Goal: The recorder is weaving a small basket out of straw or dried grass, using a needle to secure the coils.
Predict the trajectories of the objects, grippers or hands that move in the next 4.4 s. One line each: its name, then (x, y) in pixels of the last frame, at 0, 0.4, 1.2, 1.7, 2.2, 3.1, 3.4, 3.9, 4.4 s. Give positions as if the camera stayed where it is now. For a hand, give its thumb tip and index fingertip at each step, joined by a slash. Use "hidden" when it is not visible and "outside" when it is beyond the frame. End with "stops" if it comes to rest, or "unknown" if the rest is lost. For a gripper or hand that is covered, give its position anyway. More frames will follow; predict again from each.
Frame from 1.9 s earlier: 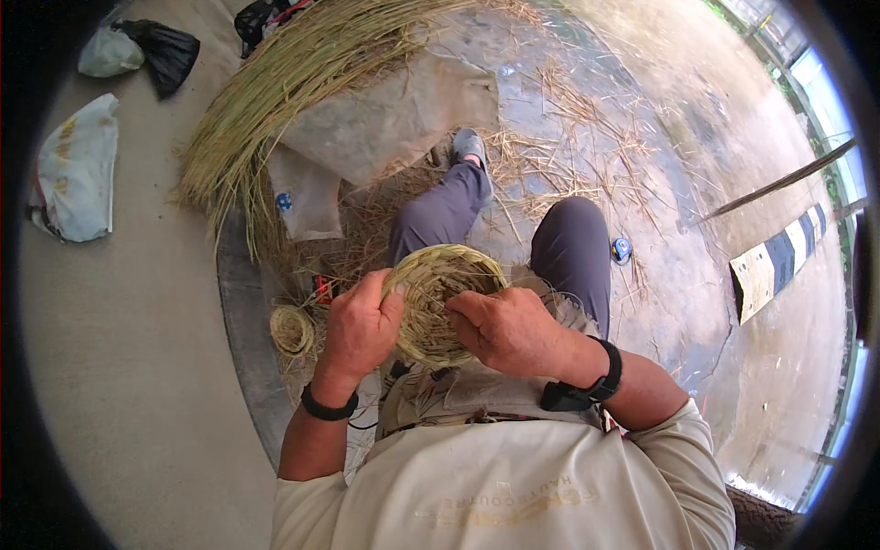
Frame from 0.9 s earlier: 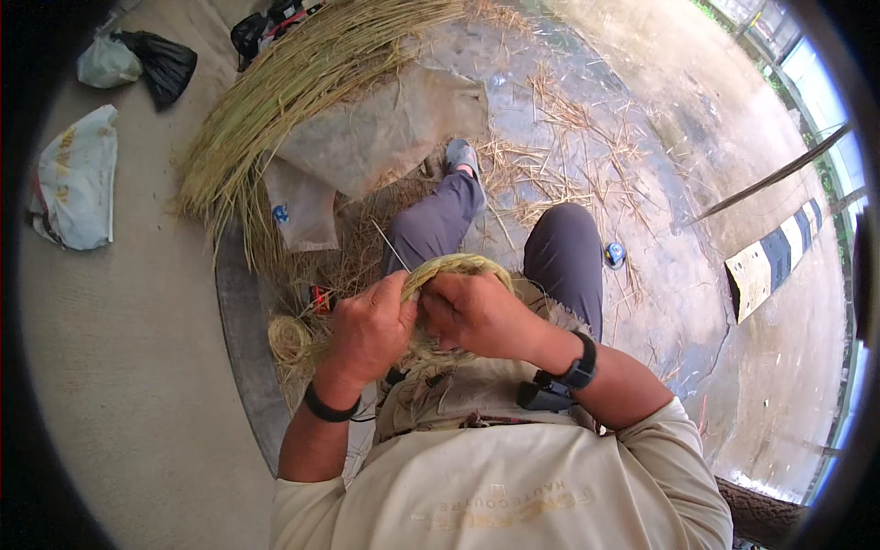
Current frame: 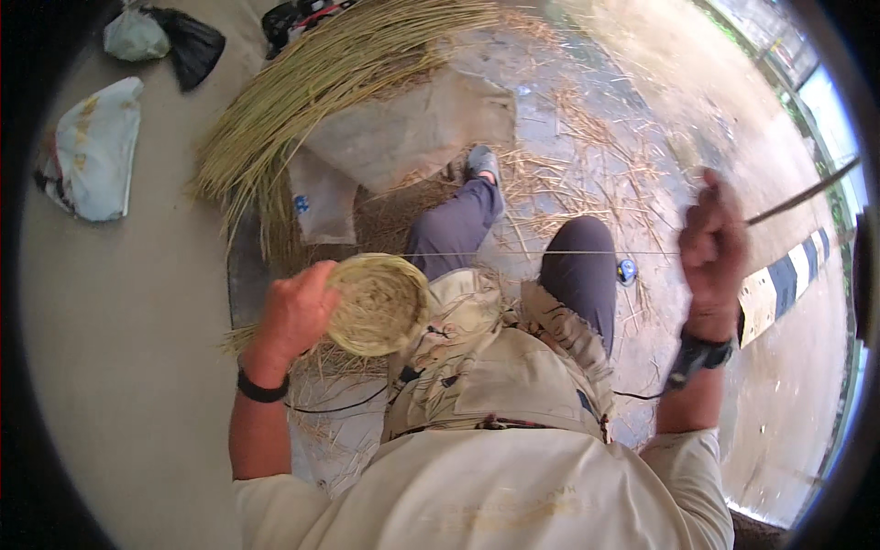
small coiled straw basket: (375, 304) (348, 316) (477, 338) (477, 337) (485, 318) (443, 288) (471, 297) (486, 298) (479, 290)
long metal needle with thread: (669, 239) (724, 240) (499, 250) (460, 327) (419, 401) hidden hidden (465, 295) (440, 265)
left hand: (338, 290)/(333, 266) (309, 302)/(304, 282) (450, 305)/(471, 276) (432, 316)/(431, 292) (433, 313)/(437, 285) (399, 276)/(390, 271) (427, 286)/(419, 274) (443, 294)/(436, 280) (438, 289)/(430, 269)
right hand: (716, 192)/(696, 171) (735, 238)/(739, 213) (540, 215)/(516, 243) (542, 235)/(528, 257) (435, 397)/(425, 387) (658, 275)/(651, 264) (481, 326)/(489, 319) (477, 319)/(480, 315) (477, 316)/(476, 316)

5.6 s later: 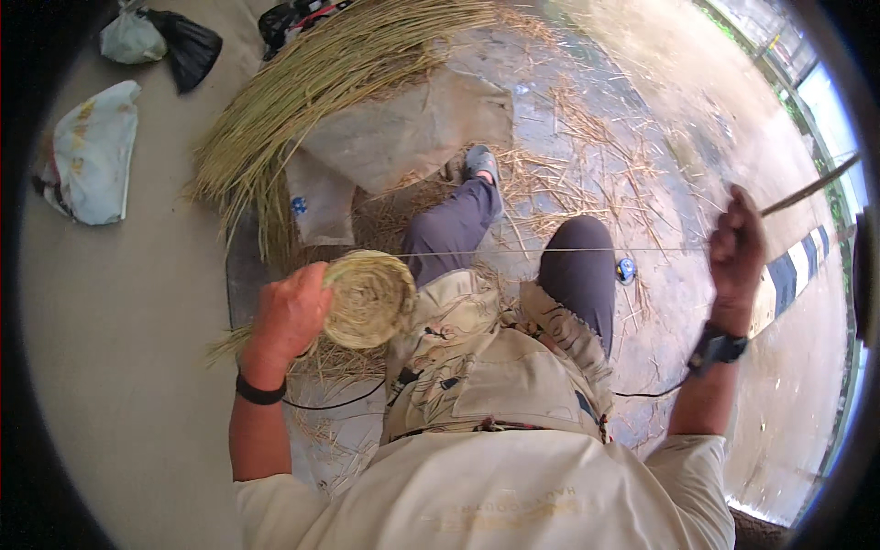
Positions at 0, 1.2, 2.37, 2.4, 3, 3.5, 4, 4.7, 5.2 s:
small coiled straw basket: (367, 298) (479, 342) (486, 320) (486, 321) (418, 290) (464, 298) (471, 283) (453, 269) (464, 339)
long metal needle with thread: (727, 186) (505, 238) (416, 416) (419, 416) (674, 218) hidden hidden (410, 265) (457, 235)
left hand: (330, 289)/(321, 274) (452, 301)/(448, 289) (439, 321)/(439, 288) (440, 319)/(440, 288) (379, 284)/(371, 285) (419, 290)/(412, 279) (429, 285)/(417, 283) (404, 279)/(397, 264) (444, 317)/(448, 304)
right hand: (740, 207)/(728, 186) (538, 205)/(507, 229) (437, 400)/(416, 386) (438, 401)/(418, 389) (676, 250)/(666, 237) (471, 327)/(481, 323) (464, 319)/(467, 311) (442, 316)/(447, 311) (471, 284)/(483, 278)

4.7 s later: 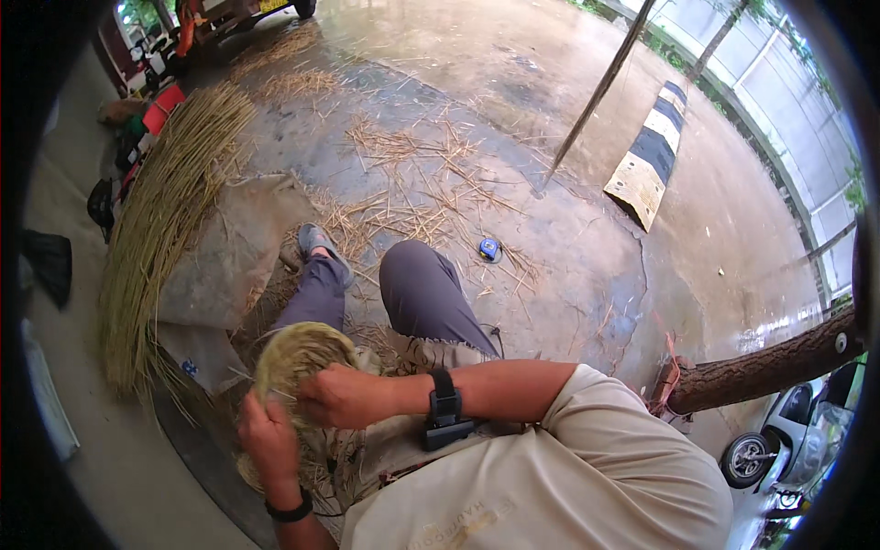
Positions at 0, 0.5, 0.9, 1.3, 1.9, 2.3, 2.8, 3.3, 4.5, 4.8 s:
small coiled straw basket: (303, 366) (340, 418) (361, 405) (260, 421) (333, 418) (336, 413) (340, 416) (353, 404) (306, 387) (323, 386)
long metal needle with thread: (264, 386) (272, 347) (271, 315) (274, 340) (280, 370) hidden hidden hidden hidden hidden
left hand: (270, 397)/(262, 388) (313, 411)/(308, 400) (324, 404)/(318, 382) (233, 432)/(220, 419) (299, 412)/(286, 385) (305, 405)/(294, 376) (307, 416)/(294, 391) (311, 414)/(299, 389) (273, 403)/(269, 405) (290, 403)/(282, 396)
right hand: (311, 411)/(315, 404) (307, 377)/(316, 365) (301, 345)/(297, 338) (469, 167)/(455, 166) (308, 381)/(291, 367) (354, 355)/(357, 354) (323, 317)/(329, 337) (312, 263)/(304, 284) (469, 243)/(455, 236) (342, 410)/(345, 400)

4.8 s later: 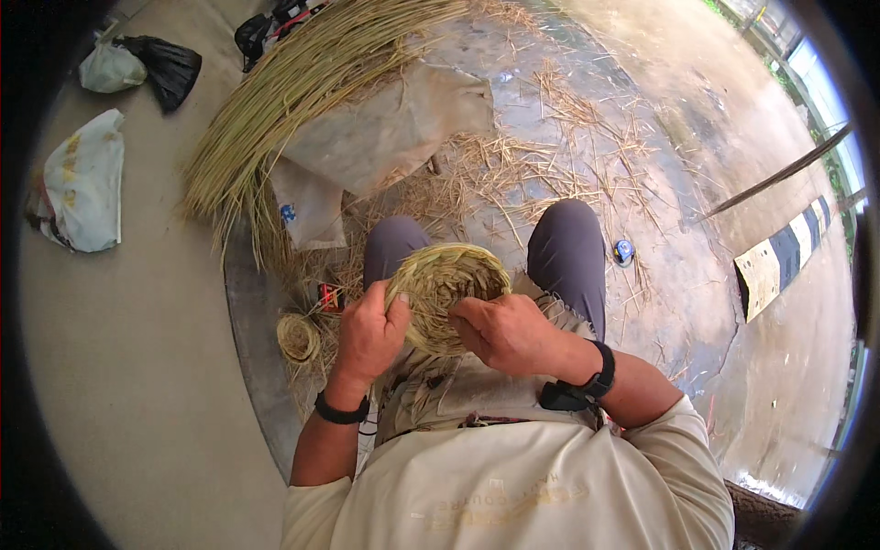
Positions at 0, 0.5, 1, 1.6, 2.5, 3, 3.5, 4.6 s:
small coiled straw basket: (447, 296) (460, 292) (456, 283) (468, 333) (351, 322) (346, 338) (453, 335) (475, 331)
long metal needle with thread: hidden hidden (393, 267) (410, 235) (757, 164) (702, 218) (474, 283) hidden
left hand: (403, 296)/(396, 285) (419, 302)/(409, 290) (407, 296)/(395, 271) (437, 318)/(436, 293) (308, 314)/(305, 288) (310, 330)/(305, 309) (413, 315)/(433, 277) (430, 299)/(433, 280)
right hand: (460, 330)/(466, 321) (448, 318)/(453, 309) (442, 316)/(444, 308) (431, 265)/(444, 261) (750, 179)/(739, 164) (731, 189)/(730, 172) (497, 293)/(483, 289) (550, 208)/(530, 222)

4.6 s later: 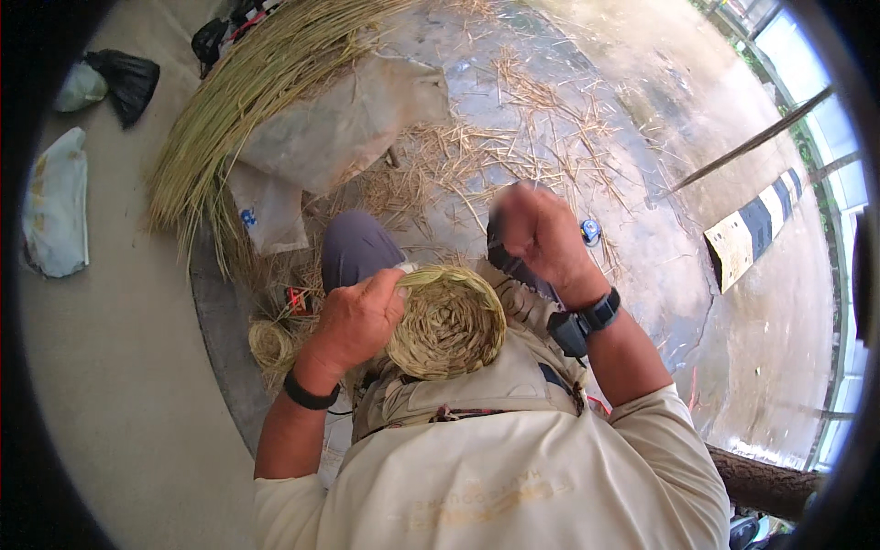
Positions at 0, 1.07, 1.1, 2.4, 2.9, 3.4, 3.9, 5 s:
small coiled straw basket: (444, 322) (370, 268) (367, 267) (270, 262) (303, 263) (411, 263) (431, 269) (444, 335)
long metal needle with thread: hidden hidden hidden hidden hidden (422, 295) (412, 279) (390, 245)
left hand: (395, 292)/(397, 272) (335, 257)/(320, 251) (329, 257)/(315, 253) (232, 279)/(228, 285) (261, 274)/(252, 272) (349, 270)/(340, 245) (375, 271)/(366, 248) (409, 314)/(404, 283)
right hand: (512, 189)/(492, 205) (443, 293)/(448, 289) (446, 293)/(449, 289) (517, 314)/(505, 307) (507, 327)/(499, 322) (457, 339)/(452, 317) (444, 316)/(445, 297) (412, 279)/(428, 269)

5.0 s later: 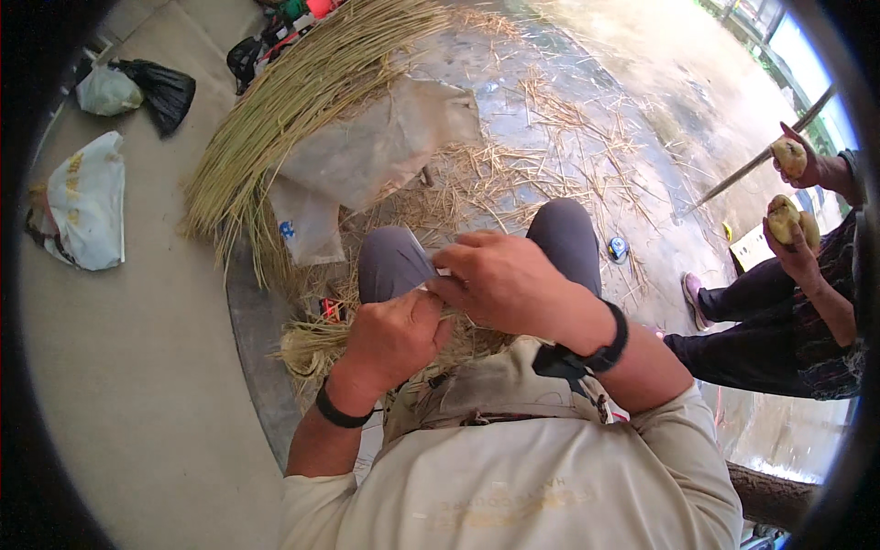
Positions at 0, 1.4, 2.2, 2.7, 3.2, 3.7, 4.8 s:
small coiled straw basket: (470, 340) (293, 331) (439, 336) (448, 343) (454, 341) (446, 315) (424, 299)
long metal needle with thread: (424, 253) hidden (524, 212) (438, 268) (428, 335) (417, 406) hidden
left hand: (439, 319)/(435, 289) (265, 326)/(255, 315) (404, 313)/(411, 275) (398, 330)/(399, 300) (409, 322)/(407, 301) (404, 313)/(398, 303) (383, 301)/(372, 294)
right hand: (443, 284)/(458, 276) (643, 174)/(638, 164) (495, 240)/(482, 272) (449, 282)/(476, 287) (418, 291)/(398, 296) (429, 391)/(415, 385) (430, 328)/(438, 323)

